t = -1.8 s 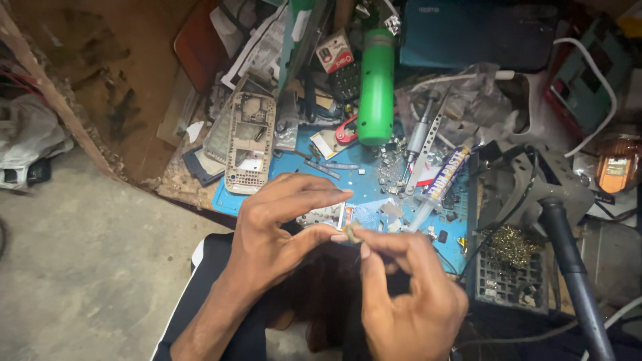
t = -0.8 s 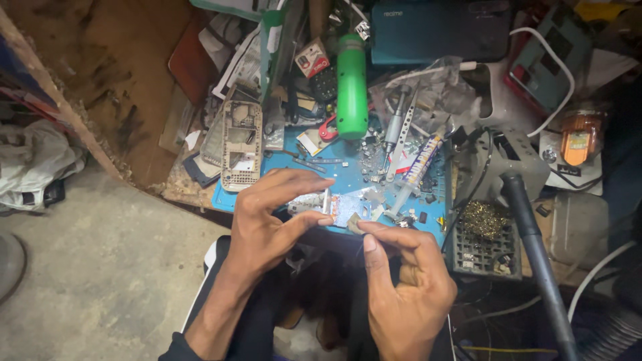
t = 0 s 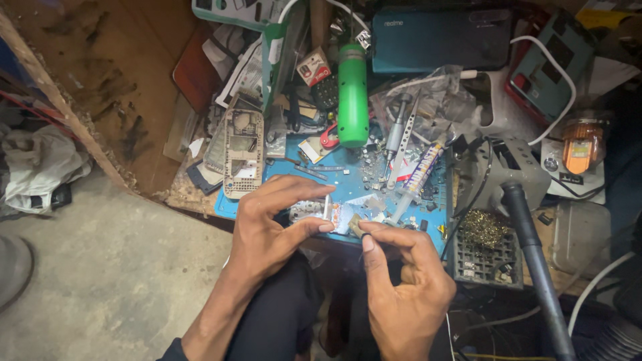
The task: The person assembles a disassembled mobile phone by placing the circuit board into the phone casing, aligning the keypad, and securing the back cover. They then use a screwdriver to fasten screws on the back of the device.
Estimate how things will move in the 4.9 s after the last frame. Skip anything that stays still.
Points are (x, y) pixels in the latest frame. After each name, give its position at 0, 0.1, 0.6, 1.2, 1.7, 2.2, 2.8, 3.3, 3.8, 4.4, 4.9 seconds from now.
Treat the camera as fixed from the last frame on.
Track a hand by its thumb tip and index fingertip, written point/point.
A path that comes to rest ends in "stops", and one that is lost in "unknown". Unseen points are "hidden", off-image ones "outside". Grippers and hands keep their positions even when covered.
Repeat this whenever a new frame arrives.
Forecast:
phone circuit board with screen and keypad: (329, 216) (329, 216) (332, 217) (334, 213) (331, 201) stops
small folded beige paper piece: (356, 226) (357, 225) (361, 211) (331, 241) (335, 230) (385, 155) (365, 159) (357, 179) (359, 184) (358, 197) (354, 203)
left hand: (328, 227)/(328, 188) (329, 228)/(328, 189) (329, 229)/(330, 192) (327, 227)/(330, 188) (329, 216)/(327, 178) (333, 218)/(327, 180) (334, 218)/(328, 180) stops
right hand: (367, 242)/(376, 231) (368, 241)/(376, 232) (373, 225)/(380, 215) (344, 247)/(346, 235) (343, 235)/(346, 224) (401, 166)/(406, 152) (367, 171)/(369, 150) (368, 185)/(362, 172) (369, 191)/(363, 178) (367, 199)/(358, 185) (367, 207)/(357, 196)

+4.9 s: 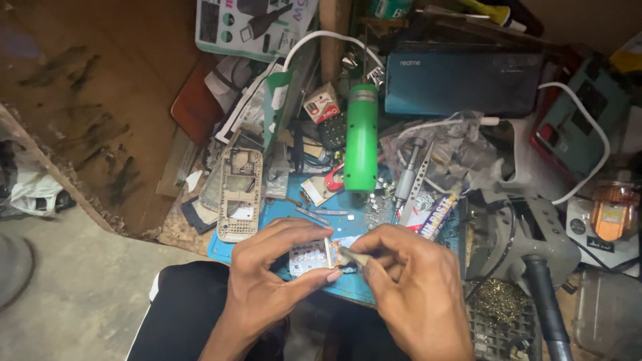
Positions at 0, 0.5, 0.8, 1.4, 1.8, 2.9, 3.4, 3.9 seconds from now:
small folded beige paper piece: (354, 257) (351, 261) (354, 257) (360, 250) (353, 249) (342, 261) (347, 328) (346, 337)
right hand: (368, 263)/(358, 250) (361, 267)/(355, 247) (365, 265)/(356, 245) (368, 258)/(358, 238) (358, 257)/(354, 241) (355, 269)/(344, 252) (350, 329)/(336, 302) (347, 337)/(332, 292)

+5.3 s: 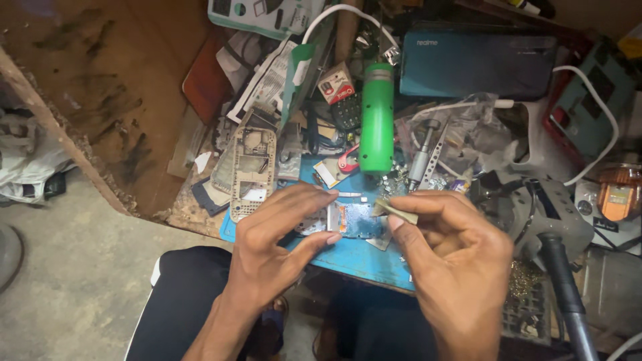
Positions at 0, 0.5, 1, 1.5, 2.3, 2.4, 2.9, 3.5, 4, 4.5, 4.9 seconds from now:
small folded beige paper piece: (395, 212) (369, 211) (361, 214) (371, 212) (358, 219) (359, 222) (354, 224) (352, 224) (376, 219) (376, 214) (351, 221)
right hand: (394, 219)/(395, 198) (371, 216)/(374, 198) (364, 221)/(365, 203) (372, 209)/(370, 192) (356, 227)/(362, 212) (357, 232)/(363, 216) (349, 226)/(357, 218) (345, 225)/(356, 222) (372, 224)/(382, 219) (370, 221)/(377, 214) (351, 226)/(359, 220)

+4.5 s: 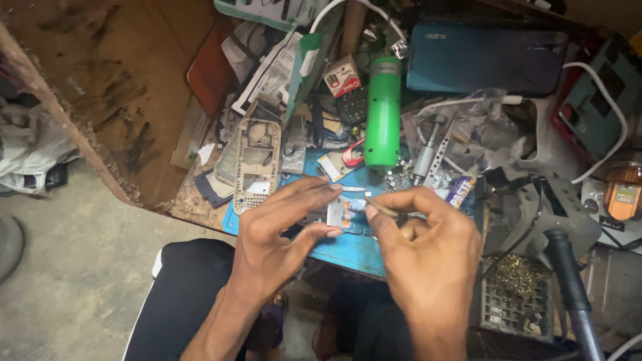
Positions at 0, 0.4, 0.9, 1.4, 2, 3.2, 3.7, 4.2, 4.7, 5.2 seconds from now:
phone circuit board with screen and keypad: (341, 216) (338, 216) (339, 215) (341, 215) (342, 214) (342, 214) (338, 215) (336, 213) (328, 214) (337, 216)
small folded beige paper piece: (381, 209) (356, 216) (368, 201) (431, 192) (421, 177) (469, 165) stops
right hand: (376, 215)/(382, 209) (356, 220)/(364, 215) (362, 203)/(373, 199) (416, 192)/(433, 187) (420, 192)/(437, 167) (425, 194)/(427, 175) (371, 228)/(359, 202) (367, 236)/(351, 215) (337, 228)/(345, 189) (375, 224)/(372, 196)

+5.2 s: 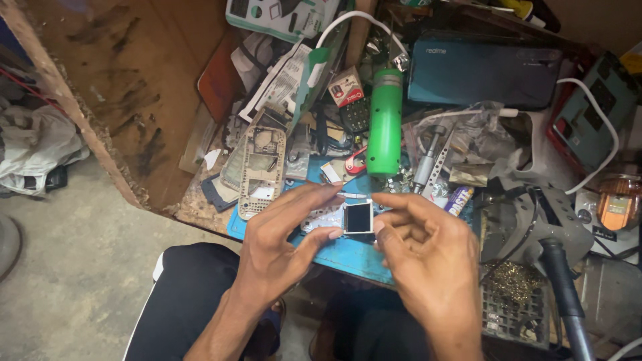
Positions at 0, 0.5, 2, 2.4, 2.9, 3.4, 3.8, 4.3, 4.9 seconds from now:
phone circuit board with screen and keypad: (343, 219) (342, 224) (343, 218) (349, 212) (358, 247) (355, 254) (351, 245) stops
left hand: (341, 233)/(335, 187) (333, 226)/(333, 188) (346, 237)/(335, 174) (360, 231)/(324, 169) (315, 204)/(315, 174) (348, 223)/(352, 195) (328, 213)/(340, 188) (338, 223)/(340, 188) (340, 225)/(343, 188)
right hand: (380, 227)/(377, 200) (380, 222)/(390, 216) (388, 217)/(391, 206) (396, 209)/(392, 188) (394, 205)/(387, 190) (379, 205)/(374, 195) (366, 225)/(365, 189) (371, 218)/(365, 185) (376, 214)/(369, 187)

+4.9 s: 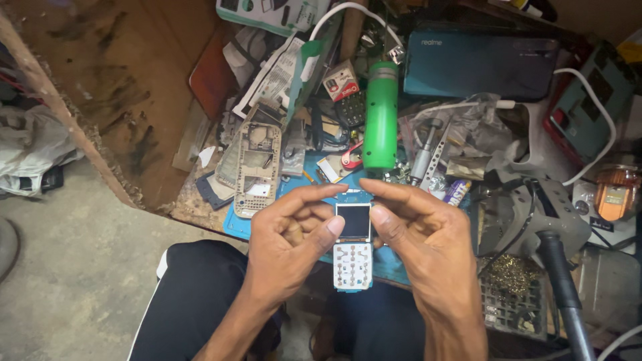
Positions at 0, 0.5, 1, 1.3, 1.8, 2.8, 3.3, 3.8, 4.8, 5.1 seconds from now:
phone circuit board with screen and keypad: (353, 243) (354, 241) (360, 240) (360, 240) (373, 229) (373, 222) (371, 225) (369, 224) (374, 204) (398, 199)
left hand: (338, 225)/(341, 188) (340, 232)/(340, 189) (343, 236)/(344, 202) (343, 235)/(344, 203) (353, 256)/(357, 206) (326, 219)/(327, 188) (352, 239)/(354, 212) (350, 240)/(351, 212) (350, 240)/(343, 208) (231, 185)/(224, 164)
right hand: (374, 213)/(367, 186) (369, 221)/(368, 184) (370, 222)/(371, 182) (372, 220)/(372, 184) (392, 210)/(398, 172) (396, 200)/(404, 165) (394, 201)/(395, 167) (397, 203)/(400, 163) (377, 212)/(381, 186) (430, 193)/(401, 174)

